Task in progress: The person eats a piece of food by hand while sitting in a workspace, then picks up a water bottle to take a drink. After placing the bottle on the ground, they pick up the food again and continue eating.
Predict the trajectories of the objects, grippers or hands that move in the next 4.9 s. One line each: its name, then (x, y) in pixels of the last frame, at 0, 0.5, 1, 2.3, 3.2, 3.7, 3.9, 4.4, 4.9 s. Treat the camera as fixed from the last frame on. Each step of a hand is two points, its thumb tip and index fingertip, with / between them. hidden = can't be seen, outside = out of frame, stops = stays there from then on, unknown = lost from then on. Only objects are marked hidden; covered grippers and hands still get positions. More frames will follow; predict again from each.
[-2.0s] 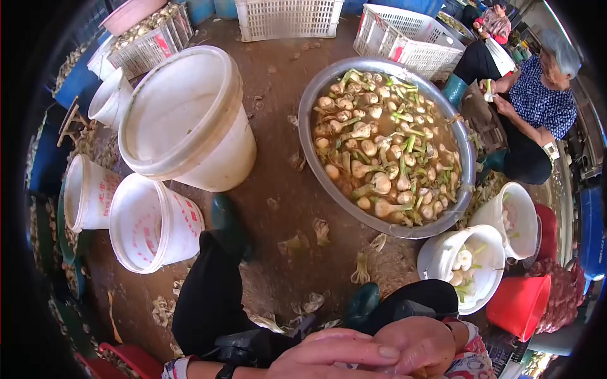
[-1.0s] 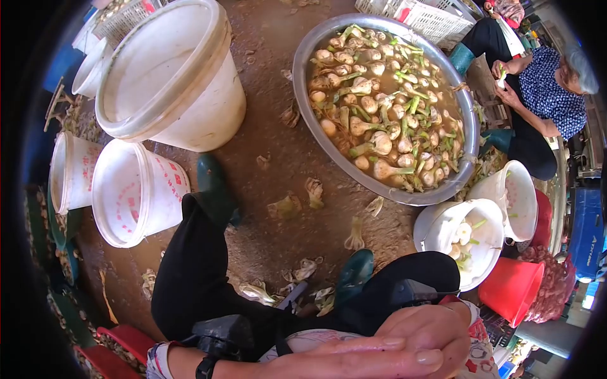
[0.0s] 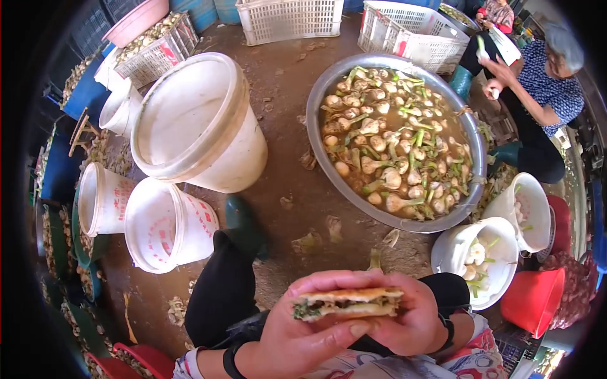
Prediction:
stuffed flatbread with green filling: (347, 304) (350, 289) (342, 281) (348, 282) (345, 276) stops
left hand: (362, 330)/(358, 275) (361, 317)/(371, 279) (349, 306)/(363, 280) (354, 308)/(369, 277) (345, 299)/(357, 272) (349, 300)/(361, 275) (351, 301)/(362, 278) (346, 307)/(360, 276) (345, 309)/(359, 277)
right hand: (363, 328)/(360, 283) (368, 313)/(359, 291) (359, 306)/(350, 289) (361, 304)/(354, 291) (360, 304)/(351, 290) (358, 304)/(349, 288) (358, 303)/(349, 287) (355, 300)/(346, 279) (356, 301)/(345, 281)

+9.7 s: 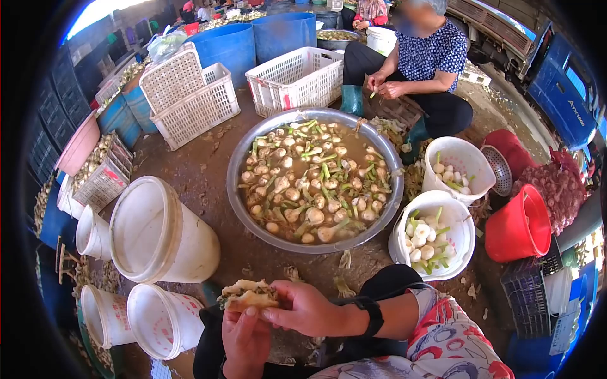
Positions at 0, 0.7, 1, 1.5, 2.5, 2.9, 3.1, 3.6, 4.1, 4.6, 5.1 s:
stuffed flatbread with green filling: (249, 297) (250, 296) (250, 297) (249, 295) (264, 327) (315, 350) hidden hidden hidden hidden (272, 346)
right hand: (265, 312)/(262, 305) (267, 314)/(261, 304) (266, 313)/(262, 306) (267, 313)/(261, 301) (284, 340)/(261, 313) (298, 372)/(284, 363) outside/(289, 371) (310, 378)/(295, 371) (306, 378)/(293, 372) (303, 378)/(289, 373) (281, 353)/(265, 343)

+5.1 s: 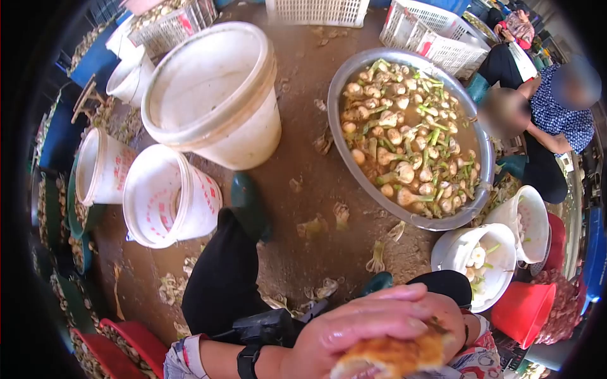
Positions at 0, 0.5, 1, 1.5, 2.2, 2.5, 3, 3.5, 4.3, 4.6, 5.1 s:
stuffed flatbread with green filling: (391, 353) (372, 275) (353, 257) (332, 254) (358, 252) (500, 235) (556, 261) hidden hidden hidden hidden
left hand: (386, 373)/(411, 337) (383, 296)/(392, 258) (327, 270)/(371, 228) (307, 265)/(348, 223) (325, 272)/(373, 217) (482, 265)/(513, 192) (555, 289)/(558, 230) unknown
right hand: (374, 353)/(357, 333) (390, 316)/(366, 285) (469, 297)/(401, 279) unknown

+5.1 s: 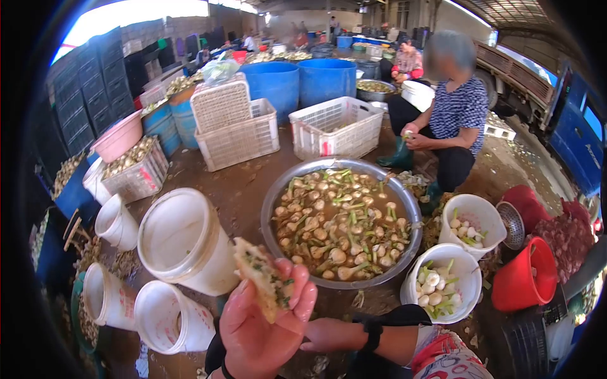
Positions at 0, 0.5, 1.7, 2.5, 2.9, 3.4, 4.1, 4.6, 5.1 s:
stuffed flatbread with green filling: (262, 279) (272, 286) (318, 342) (305, 340) (301, 328) (331, 325) (309, 338) (294, 346) (277, 355)
left hand: (242, 286)/(265, 256) (251, 292)/(280, 262) (278, 359)/(329, 321) (287, 348)/(324, 312) (295, 362)/(329, 305) (322, 347)/(346, 296) (270, 362)/(324, 338) unknown

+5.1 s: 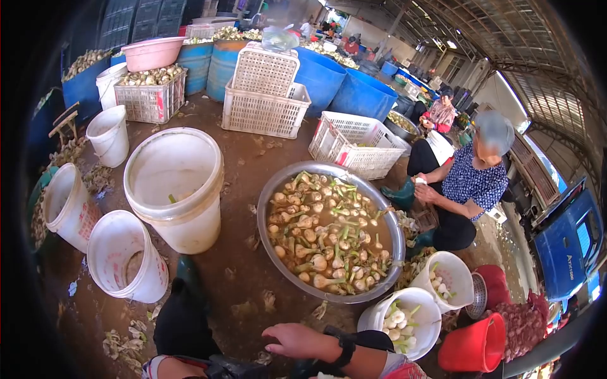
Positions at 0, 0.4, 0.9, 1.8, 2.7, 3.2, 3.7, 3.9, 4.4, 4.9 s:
stuffed flatbread with green filling: (380, 355) (378, 363) (363, 354) (323, 294) hidden hidden (357, 370) (356, 367) (331, 356) (289, 346)

